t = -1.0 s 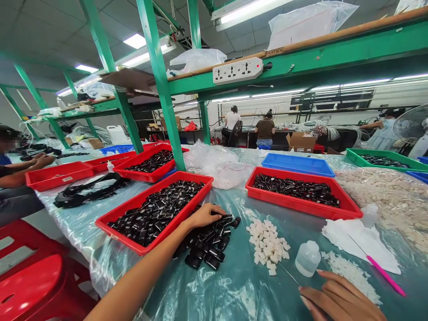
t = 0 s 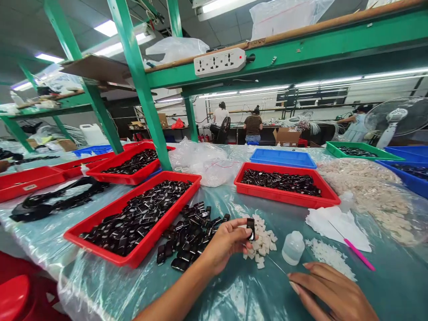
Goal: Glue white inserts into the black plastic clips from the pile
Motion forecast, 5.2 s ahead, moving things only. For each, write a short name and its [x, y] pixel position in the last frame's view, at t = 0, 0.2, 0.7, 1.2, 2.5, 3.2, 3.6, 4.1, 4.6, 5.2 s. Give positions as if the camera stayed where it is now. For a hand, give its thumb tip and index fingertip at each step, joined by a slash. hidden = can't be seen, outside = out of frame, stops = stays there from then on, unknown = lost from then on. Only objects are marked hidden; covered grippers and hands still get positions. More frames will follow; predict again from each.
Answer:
black plastic clip: [251, 229] [265, 244] [272, 255] [276, 275] [274, 271] [274, 267] [271, 265] [272, 269] [272, 269] [272, 273]
translucent glue bottle: [293, 248] [293, 248] [293, 248] [293, 248] [293, 248] [315, 260] [314, 258] [314, 269] [315, 274] [315, 278]
left hand: [254, 229]/[256, 225] [264, 237]/[271, 245] [271, 251]/[275, 250] [284, 284]/[290, 275] [277, 278]/[286, 272] [283, 276]/[279, 264] [278, 275]/[278, 262] [281, 281]/[282, 268] [280, 281]/[282, 269] [282, 291]/[283, 271]
right hand: [303, 283]/[291, 280] [302, 277]/[292, 275] [292, 275]/[286, 273] [286, 268]/[283, 267] [299, 252]/[302, 232] [322, 250]/[302, 244] [322, 249]/[308, 248] [307, 254]/[302, 259] [307, 266]/[307, 261] [307, 272]/[306, 266]

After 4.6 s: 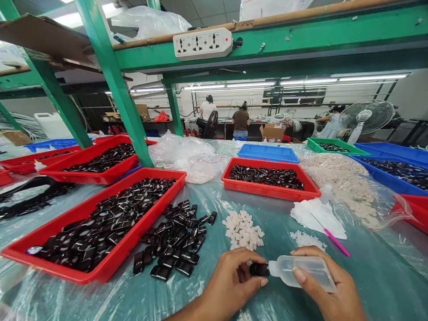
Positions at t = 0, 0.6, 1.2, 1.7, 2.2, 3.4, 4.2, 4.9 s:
black plastic clip: [259, 269] [259, 273] [258, 275] [257, 272] [258, 271] [237, 238] [263, 266] [261, 266]
translucent glue bottle: [301, 272] [301, 276] [299, 276] [303, 271] [303, 248] [280, 241] stops
left hand: [267, 281]/[269, 267] [269, 291]/[270, 269] [267, 285]/[279, 275] [263, 279]/[271, 272] [260, 280]/[266, 270] [233, 226]/[245, 241] [273, 273]/[276, 285] [272, 272]/[275, 282]
right hand: [294, 264]/[293, 259] [294, 270]/[293, 263] [291, 269]/[290, 262] [298, 260]/[293, 257] [308, 245]/[295, 232] [251, 263]/[242, 264] [279, 256]/[277, 254] [273, 266]/[266, 256]

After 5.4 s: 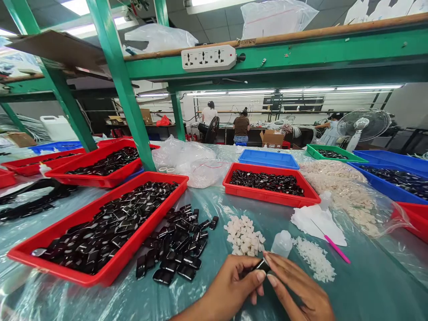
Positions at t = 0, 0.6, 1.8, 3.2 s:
black plastic clip: [261, 267] [260, 264] [263, 270] [267, 297]
left hand: [272, 271]/[273, 293] [270, 266]/[270, 281] [274, 275]/[274, 286] [282, 307]/[286, 313]
right hand: [273, 281]/[263, 262] [303, 248]/[299, 245] [304, 255]/[300, 262] [288, 299]/[282, 287]

